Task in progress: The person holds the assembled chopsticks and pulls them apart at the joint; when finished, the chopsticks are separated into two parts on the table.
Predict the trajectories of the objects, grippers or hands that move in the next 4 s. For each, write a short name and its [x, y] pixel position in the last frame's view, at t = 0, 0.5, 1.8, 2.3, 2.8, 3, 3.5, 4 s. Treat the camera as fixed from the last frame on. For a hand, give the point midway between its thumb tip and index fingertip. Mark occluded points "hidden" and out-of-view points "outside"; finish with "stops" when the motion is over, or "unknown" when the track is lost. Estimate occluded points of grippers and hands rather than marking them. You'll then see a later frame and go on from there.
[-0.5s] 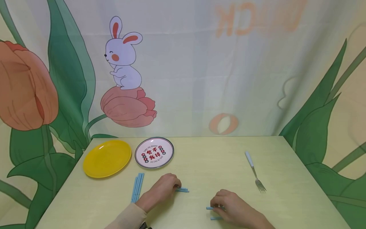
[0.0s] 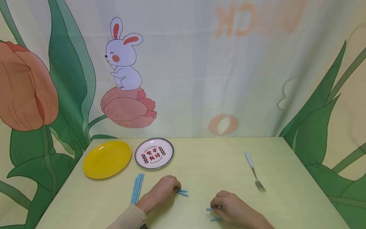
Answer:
left hand: [179, 183] [178, 184] [175, 181] [169, 184] [162, 187] [158, 189] [153, 192] [148, 194]

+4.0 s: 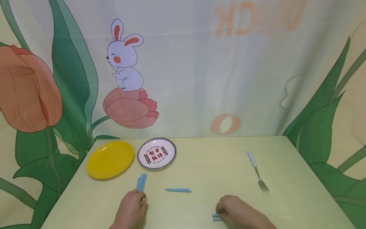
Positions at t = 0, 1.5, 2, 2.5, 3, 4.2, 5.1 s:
blue chopstick handle half: [144, 183] [143, 184] [144, 184] [146, 185] [150, 181] [161, 177] [175, 177]
blue chopstick tip half: hidden [139, 203] [138, 202] [139, 203] [141, 198] [147, 191] [157, 187]
left hand: [150, 194] [145, 196] [142, 196] [142, 195] [146, 190] [153, 184] [162, 181]
right hand: [215, 207] [216, 209] [216, 209] [216, 209] [215, 208] [213, 192] [211, 183]

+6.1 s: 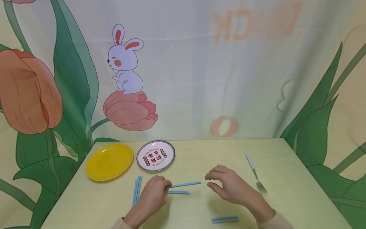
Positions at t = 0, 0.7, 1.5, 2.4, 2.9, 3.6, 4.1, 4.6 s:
blue chopstick handle half: [188, 184] [194, 183] [202, 185] [204, 188] [204, 185] [224, 181] [222, 184] [222, 186]
blue chopstick tip half: [167, 187] [174, 185] [180, 186] [182, 188] [182, 186] [163, 181] [166, 183] [168, 184]
left hand: [171, 181] [177, 180] [183, 180] [187, 182] [186, 180] [166, 175] [170, 177] [171, 178]
right hand: [205, 178] [201, 178] [199, 181] [196, 184] [197, 179] [213, 174] [212, 178] [212, 180]

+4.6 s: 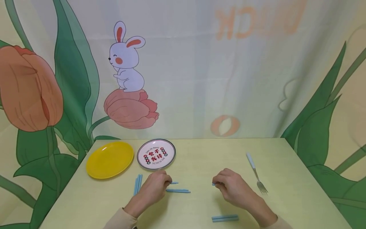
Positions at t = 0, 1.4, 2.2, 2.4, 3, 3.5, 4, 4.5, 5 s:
blue chopstick handle half: [223, 185] [223, 191] [222, 195] [223, 196] [222, 201] [222, 203] [223, 205] stops
right hand: [212, 179] [212, 186] [212, 190] [211, 191] [211, 196] stops

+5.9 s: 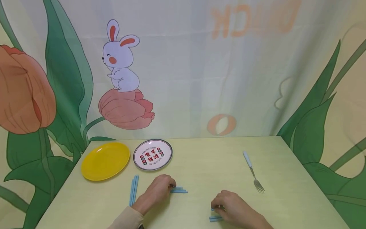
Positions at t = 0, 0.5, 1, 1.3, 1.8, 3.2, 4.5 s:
left hand: [175, 181] [175, 181] [174, 182] [174, 182] [174, 182] [157, 184] [143, 190]

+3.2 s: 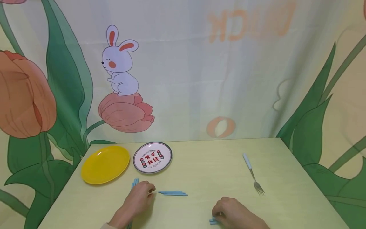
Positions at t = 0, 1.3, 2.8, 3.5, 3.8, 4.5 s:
assembled blue chopstick: [137, 183] [137, 183] [137, 183] [133, 195] stops
left hand: [157, 187] [143, 193] [139, 197] [138, 198] [137, 199] [134, 197]

